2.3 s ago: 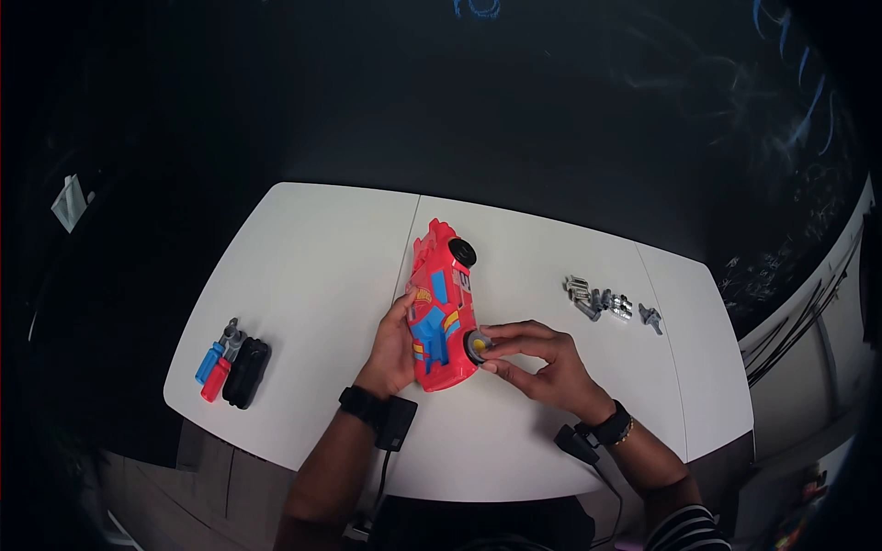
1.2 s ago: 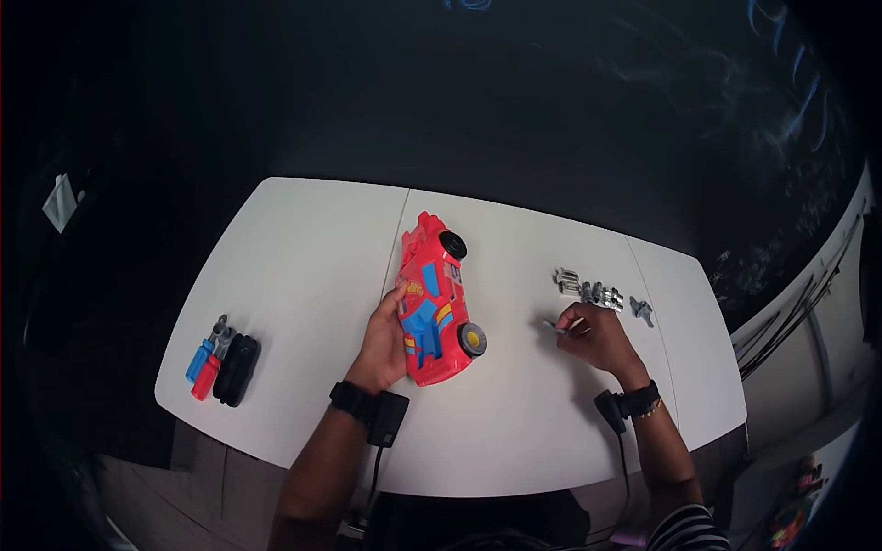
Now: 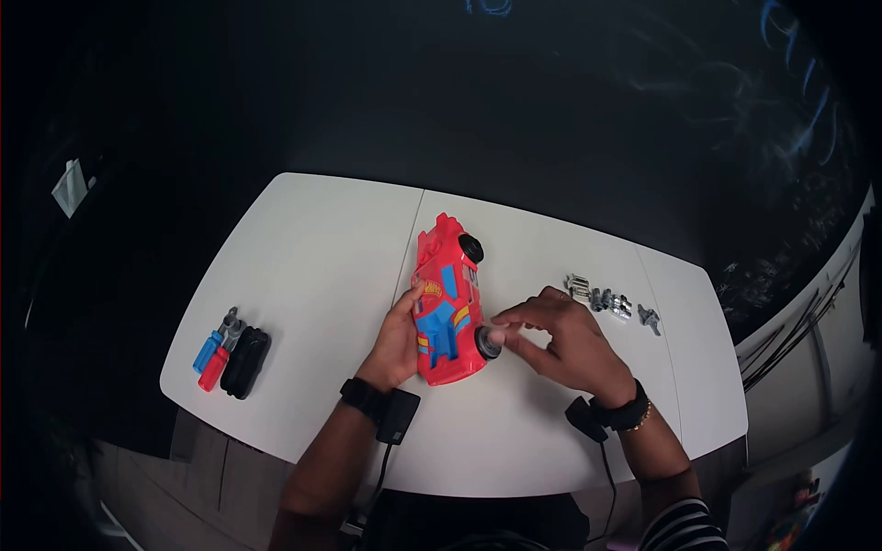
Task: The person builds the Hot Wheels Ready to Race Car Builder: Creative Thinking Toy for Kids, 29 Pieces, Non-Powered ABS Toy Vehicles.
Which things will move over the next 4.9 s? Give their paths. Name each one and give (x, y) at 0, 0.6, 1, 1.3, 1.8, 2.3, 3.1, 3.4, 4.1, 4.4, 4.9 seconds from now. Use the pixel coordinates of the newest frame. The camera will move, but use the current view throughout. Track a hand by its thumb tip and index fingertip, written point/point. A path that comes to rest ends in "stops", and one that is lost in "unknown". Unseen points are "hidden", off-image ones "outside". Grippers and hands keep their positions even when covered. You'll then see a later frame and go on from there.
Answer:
red toy car: (448, 300) (450, 300) (449, 300) (450, 302) (451, 302) (451, 302) (448, 293) (448, 290) (443, 288) (443, 285) (487, 307)
gray wheel rim: (488, 340) (486, 345) (483, 345) (485, 351) (485, 352) (479, 352) (480, 356) (483, 357) (487, 353) (505, 349) (554, 351)
gray wide-head screw: (493, 336) (493, 344) (495, 346) (494, 348) (493, 351) (492, 355) (500, 361) (504, 365) (498, 357) (518, 353) (568, 357)
left hand: (420, 275)/(444, 277) (422, 275)/(446, 279) (422, 275)/(447, 278) (424, 275)/(446, 281) (425, 276)/(446, 279) (424, 278)/(446, 280) (416, 275)/(444, 276) (412, 275)/(442, 272) (402, 276)/(433, 268) (388, 278)/(435, 265) (408, 270)/(453, 277)
right hand: (499, 338)/(499, 321) (501, 350)/(496, 330) (495, 347)/(504, 335) (482, 336)/(497, 334) (489, 339)/(508, 354) (487, 353)/(504, 352) (490, 360)/(514, 355) (493, 347)/(521, 372) (495, 341)/(515, 357) (468, 369)/(463, 333) (542, 352)/(554, 309)

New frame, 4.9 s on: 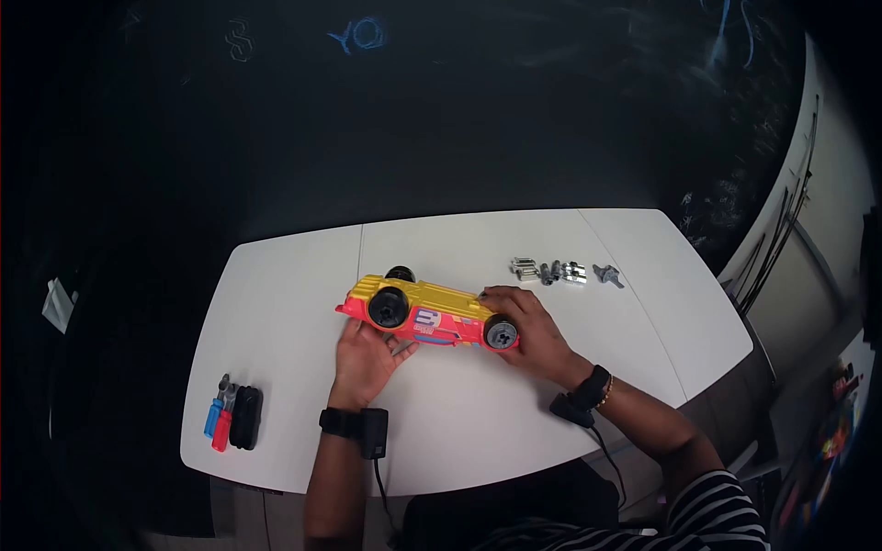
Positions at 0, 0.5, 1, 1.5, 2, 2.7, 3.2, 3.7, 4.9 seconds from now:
red toy car: (427, 313) (449, 326) (451, 331) (450, 332) (448, 332) stops
gray wheel rim: (502, 335) (498, 359) (495, 374) (496, 375) stops
gray wide-head screw: (503, 336) (506, 361) (502, 373) stops
flat gray bumper plate: (609, 275) (609, 275) (610, 273) (635, 299) (621, 315) (572, 327) (512, 339) (510, 342) (513, 348)
gray wide-head screw: (599, 273) (599, 273) (599, 273) (599, 273) (599, 273) (599, 273) (599, 273) (599, 273) (505, 331)
left hand: (350, 301)/(395, 296) (376, 311)/(403, 301) stops
right hand: (491, 339)/(487, 297) (518, 344)/(498, 310) (617, 267)/(609, 254) (640, 289)/(638, 289) (627, 320)/(618, 308) (571, 318)/(574, 313) (512, 323)/(515, 313) (515, 324)/(520, 317) (524, 341)/(503, 329)

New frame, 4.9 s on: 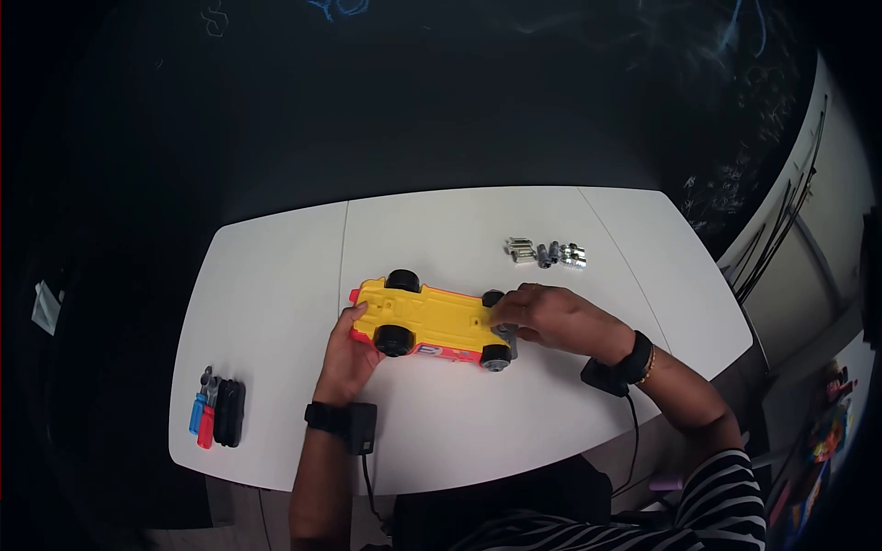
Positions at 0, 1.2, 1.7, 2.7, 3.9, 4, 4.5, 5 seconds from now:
red toy car: (431, 321) (432, 323) (431, 322) (448, 306) (465, 327) stops
gray wheel rim: (496, 364) (496, 367) (494, 365) (501, 261) (535, 359) stops
gray wide-head screw: (496, 366) (497, 369) (495, 368) (500, 257) hidden hidden hidden hidden
chrome exhaust pipes: (521, 249) (521, 249) (521, 249) (521, 249) (521, 246) (515, 246) (521, 306) (518, 320)
left hand: (360, 299)/(380, 288) (361, 299)/(381, 289) (360, 299)/(380, 287) (333, 284)/(385, 284) (369, 305)/(370, 304) (371, 303)/(375, 300) (386, 318)/(385, 299) (388, 324)/(389, 308)
right hand: (520, 333)/(498, 319) (513, 324)/(508, 309) (514, 332)/(501, 318) (499, 333)/(505, 277) (529, 244)/(526, 236) (526, 244)/(522, 237) (540, 303)/(531, 293) (533, 314)/(527, 304)

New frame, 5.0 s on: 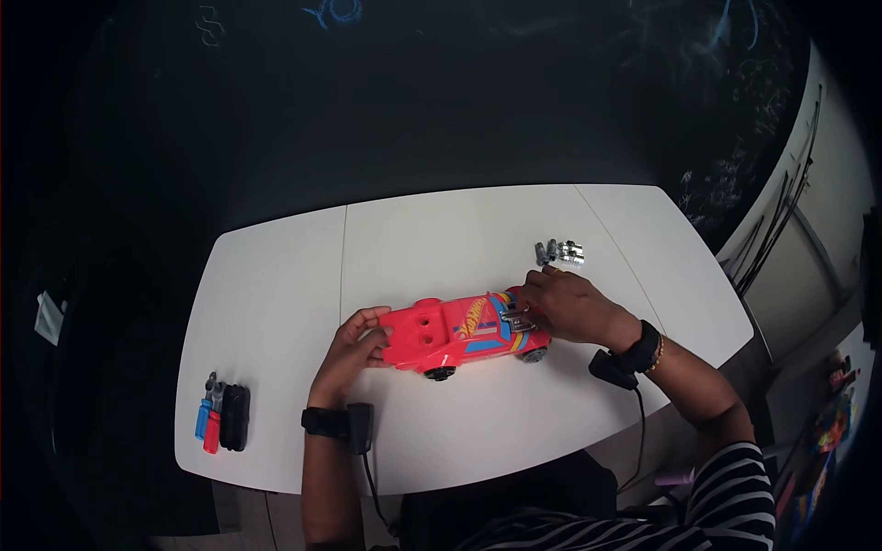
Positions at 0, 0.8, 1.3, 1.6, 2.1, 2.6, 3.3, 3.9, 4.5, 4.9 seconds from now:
chrome engine block: (572, 252) (578, 255) (424, 320) (422, 335) stops
gray engine bolt: (553, 249) (553, 249) (553, 249) (553, 249) (555, 250) (557, 250) (414, 316) hidden hidden hidden
right hand: (530, 312)/(525, 303) (573, 265)/(572, 242) (436, 339)/(422, 302) (430, 344)/(417, 316) (460, 273)/(457, 254) (557, 248)/(557, 249) (446, 315)/(418, 313) (411, 314)/(426, 309) (416, 312)/(440, 309) (414, 325)/(421, 318)

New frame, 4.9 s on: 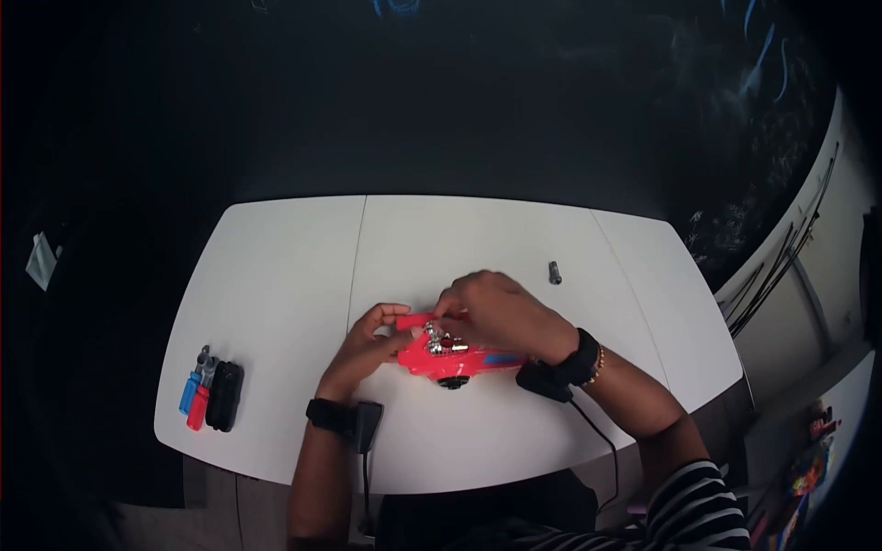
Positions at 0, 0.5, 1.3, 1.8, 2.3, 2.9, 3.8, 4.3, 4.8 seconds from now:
gray engine bolt: (554, 273) (554, 273) (554, 273) (554, 273) (520, 291) (461, 320) hidden hidden hidden
right hand: (437, 325)/(443, 319) (445, 327)/(430, 313) (441, 319)/(460, 314) (444, 325)/(455, 311) (495, 252)/(519, 249) (487, 323)/(467, 304) (455, 328)/(477, 322) (446, 332)/(450, 321) (441, 331)/(456, 319)

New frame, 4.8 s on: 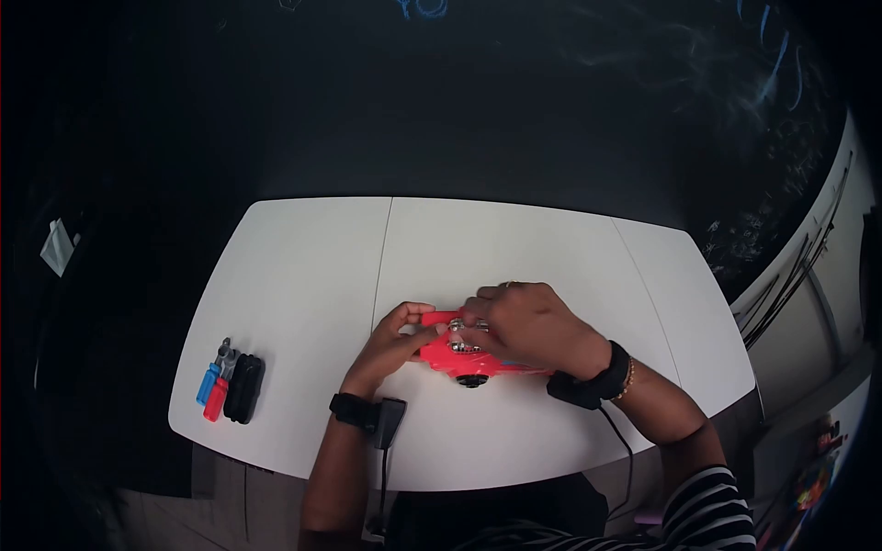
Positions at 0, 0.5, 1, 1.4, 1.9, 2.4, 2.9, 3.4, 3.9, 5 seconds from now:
red toy car: (492, 349) (496, 349) (496, 348) (497, 348) (497, 350) (499, 347) (513, 341) stops
chrome engine block: (466, 336) (466, 336) (466, 336) (466, 336) (466, 336) (466, 336) (484, 330) stops
left hand: (444, 320)/(433, 310) (445, 321)/(434, 310) (445, 322)/(434, 310) (445, 324)/(432, 311) (445, 324)/(432, 312) (445, 320)/(433, 309) (467, 358)/(443, 300) (367, 358)/(352, 320) (294, 415)/(306, 399) (303, 426)/(305, 424)
right hand: (466, 330)/(481, 319) (466, 344)/(472, 322) (466, 346)/(471, 328) (458, 337)/(492, 334) (471, 345)/(475, 330) (471, 340)/(484, 321) (588, 344)/(595, 313) (677, 353)/(673, 343) (694, 397)/(687, 406) (689, 391)/(680, 406)

